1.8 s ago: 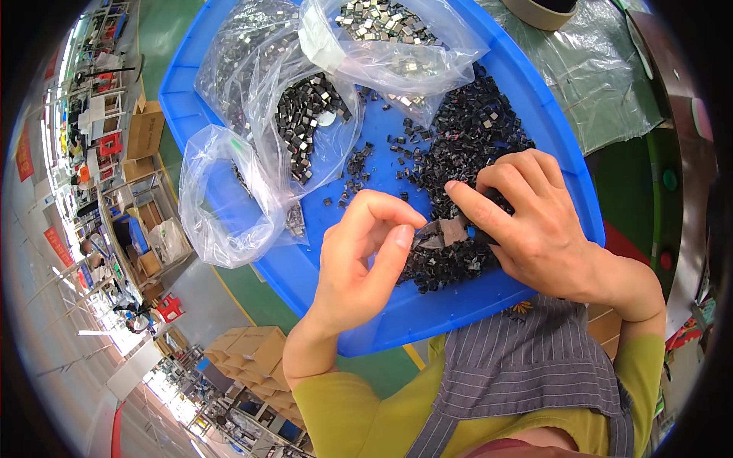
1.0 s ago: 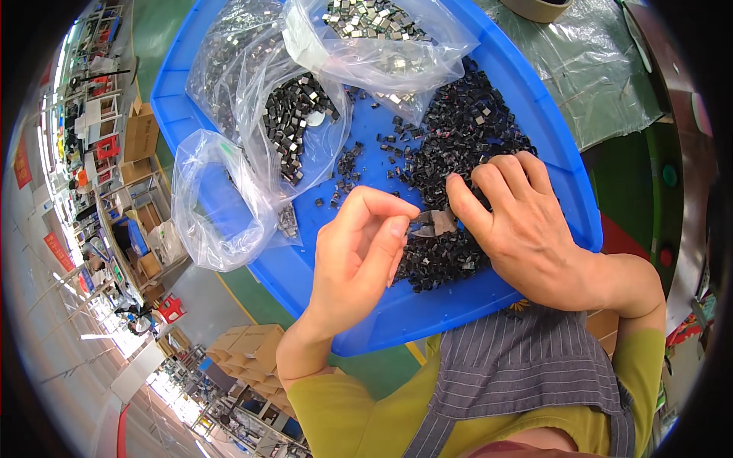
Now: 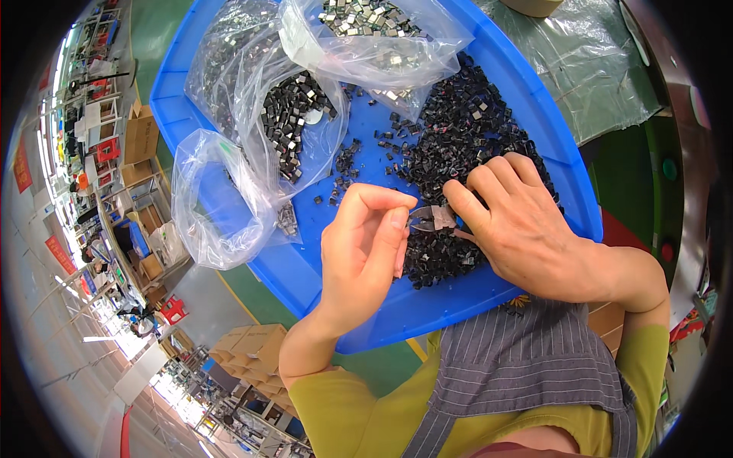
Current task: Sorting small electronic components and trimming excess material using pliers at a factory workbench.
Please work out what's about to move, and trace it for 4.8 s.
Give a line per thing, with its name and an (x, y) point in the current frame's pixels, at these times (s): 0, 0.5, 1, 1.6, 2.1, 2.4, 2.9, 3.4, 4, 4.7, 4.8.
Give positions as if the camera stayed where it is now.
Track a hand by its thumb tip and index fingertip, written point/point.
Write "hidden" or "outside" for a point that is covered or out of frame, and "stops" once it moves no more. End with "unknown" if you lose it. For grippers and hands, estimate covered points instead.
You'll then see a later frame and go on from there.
cutting pliers with black and blue handles: (442, 218) (445, 218) (443, 218) (451, 228) (466, 229) (470, 222) (463, 206) (456, 210) (459, 217) (469, 236) (468, 235)
small black-cased electronic component: hidden hidden hidden (411, 229) (423, 222) (429, 218) (409, 212) (414, 218) (417, 221) (421, 228) (421, 228)
left hand: (400, 208)/(408, 200) (405, 207)/(412, 197) (398, 207)/(407, 199) (405, 206)/(414, 197) (407, 218)/(423, 192) (416, 223)/(429, 185) (411, 226)/(397, 191) (415, 231)/(403, 197) (418, 231)/(412, 200) (413, 238)/(416, 200) (414, 238)/(418, 199)
right hand: (479, 221)/(459, 192) (482, 219)/(462, 189) (473, 219)/(466, 202) (478, 230)/(472, 222) (464, 258)/(476, 235) (463, 253)/(473, 226) (488, 218)/(463, 182) (485, 207)/(467, 182) (486, 222)/(479, 209) (467, 260)/(472, 245) (468, 260)/(471, 247)

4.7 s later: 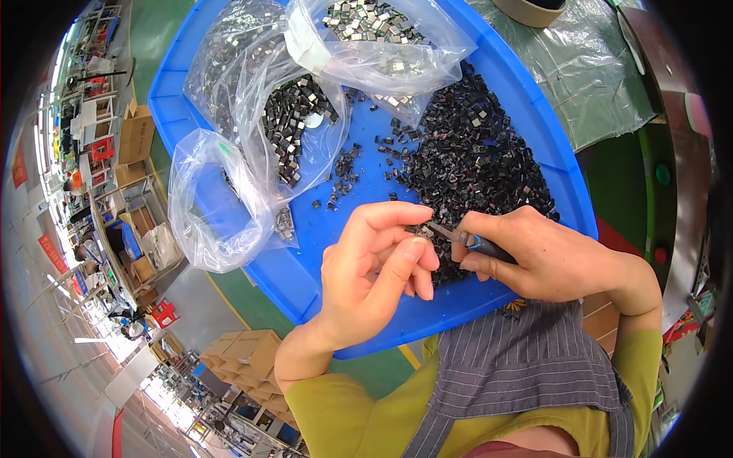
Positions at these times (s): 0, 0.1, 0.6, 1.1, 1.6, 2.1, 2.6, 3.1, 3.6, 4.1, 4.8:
cutting pliers with black and blue handles: (467, 240) (467, 239) (469, 249) (468, 237) (472, 235) (471, 236) (479, 218) (489, 217) (484, 214) (485, 206) (477, 215)
left hand: (414, 242)/(417, 204) (415, 242)/(419, 204) (420, 244)/(419, 193) (419, 233)/(423, 196) (425, 231)/(421, 216) (423, 238)/(413, 226) (422, 234)/(418, 231) (222, 208)/(213, 197) (333, 117)/(322, 113) (342, 132)/(328, 124) (438, 229)/(434, 177)
right hand: (466, 264)/(471, 250) (467, 264)/(470, 251) (467, 284)/(461, 267) (460, 271)/(468, 253) (462, 268)/(466, 257) (466, 269)/(463, 249) (467, 252)/(467, 236) (473, 236)/(465, 202) (471, 231)/(463, 199) (476, 225)/(467, 194) (468, 242)/(447, 190)

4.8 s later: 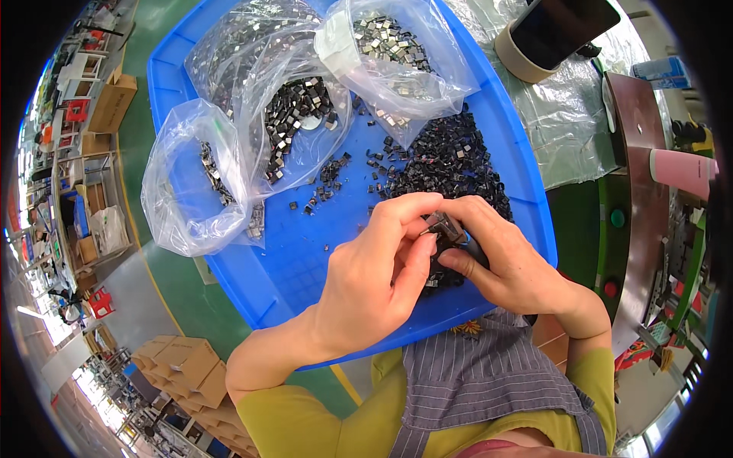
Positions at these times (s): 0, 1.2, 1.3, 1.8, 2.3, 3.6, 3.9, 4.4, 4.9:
small electronic component with silver shield: (427, 232) hidden hidden (429, 218) (416, 215) (420, 220) (417, 225) (430, 233) (425, 226)
left hand: (421, 240)/(428, 190) (432, 232)/(451, 202) (432, 229)/(449, 204) (419, 225)/(422, 179) (404, 222)/(401, 202) (411, 223)/(413, 209) (405, 226)/(410, 214) (417, 222)/(440, 191) (415, 231)/(434, 192)
right hand: (443, 257)/(432, 206) (444, 254)/(452, 233) (444, 251)/(456, 233) (440, 256)/(440, 238) (463, 261)/(466, 223) (445, 270)/(444, 250) (442, 269)/(441, 249) (446, 271)/(435, 241) (448, 261)/(438, 239)

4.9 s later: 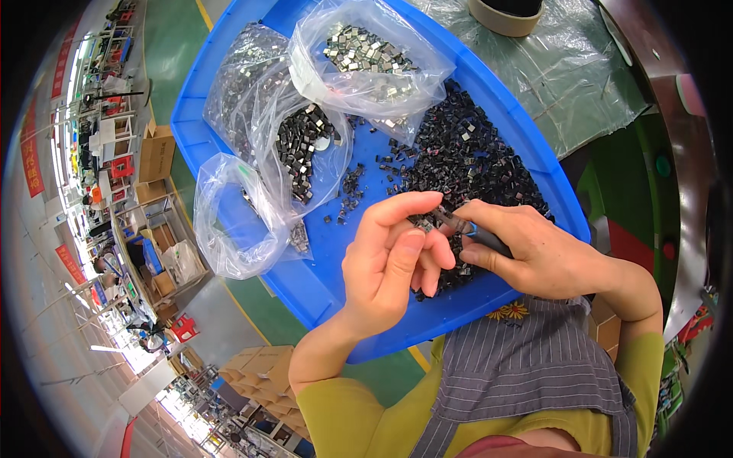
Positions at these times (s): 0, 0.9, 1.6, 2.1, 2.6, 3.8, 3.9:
cutting pliers with black and blue handles: (466, 228) (466, 244) (462, 233) (461, 237) (472, 237) (432, 244) (433, 242)
left hand: (412, 232)/(428, 189) (424, 228)/(424, 166) (424, 227)/(434, 221) (432, 230)/(417, 224) (436, 241)/(422, 231) (494, 48)/(492, 46) (492, 50)/(491, 48)
right hand: (462, 253)/(453, 231) (464, 282)/(465, 257) (462, 268)/(466, 248) (459, 270)/(457, 248) (466, 271)/(455, 242) (453, 267)/(456, 244) (454, 267)/(456, 244)

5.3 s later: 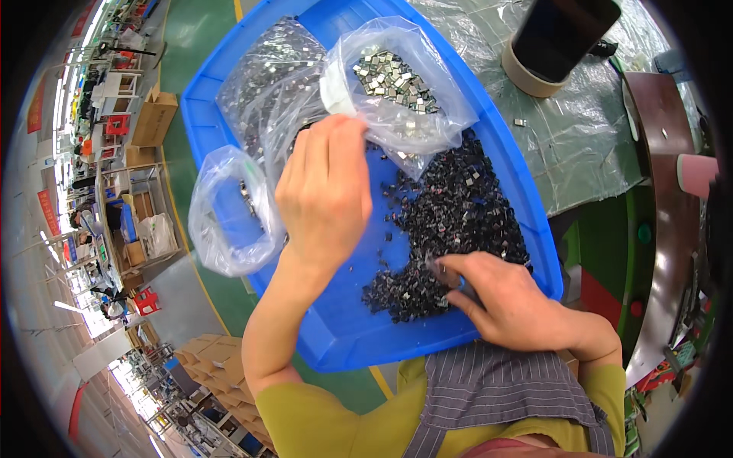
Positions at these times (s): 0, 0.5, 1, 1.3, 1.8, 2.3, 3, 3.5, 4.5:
cutting pliers with black and blue handles: (449, 277) (450, 323) (444, 336) (444, 337) (444, 336) (446, 330) (447, 325) (447, 326) (444, 334)
left hand: (351, 142)/(355, 133) (364, 151)/(386, 133) (392, 112)/(397, 97) (387, 113)/(395, 102) (381, 162)/(376, 148) (387, 183)/(405, 151) (390, 170)/(388, 151) (394, 171)/(390, 150) (387, 165)/(391, 130)
right hand: (452, 299)/(445, 267) (461, 332)/(436, 282) (463, 344)/(433, 299) (463, 344)/(435, 299) (463, 343)/(433, 297) (463, 341)/(434, 292) (462, 339)/(435, 290) (463, 340)/(436, 288) (459, 343)/(432, 296)

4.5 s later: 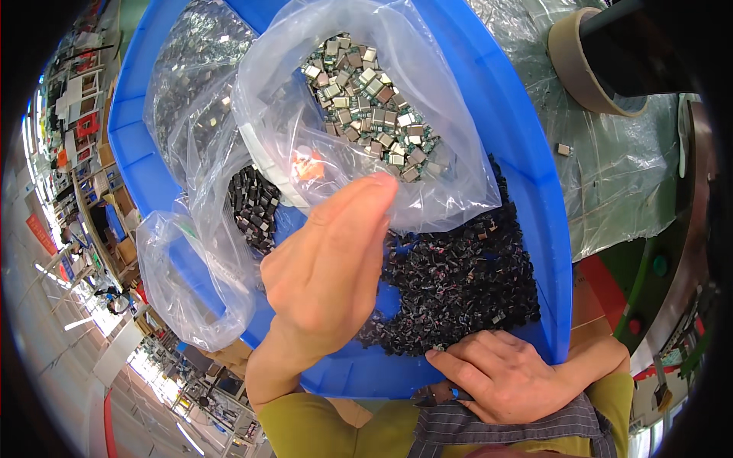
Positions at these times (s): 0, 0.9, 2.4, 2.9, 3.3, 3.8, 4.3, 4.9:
cutting pliers with black and blue handles: (441, 393) (441, 392) (446, 378) (444, 378) (440, 385) stops
tiny green and silver circuit board: hidden hidden (373, 237) (363, 213) hidden hidden hidden hidden
left hand: (371, 217)/(375, 176) (386, 164)/(412, 136) (355, 248)/(349, 231) (349, 232)/(341, 208) (362, 159)/(370, 128) (363, 130)/(364, 115) (368, 160)/(361, 142) (367, 159)/(371, 142)

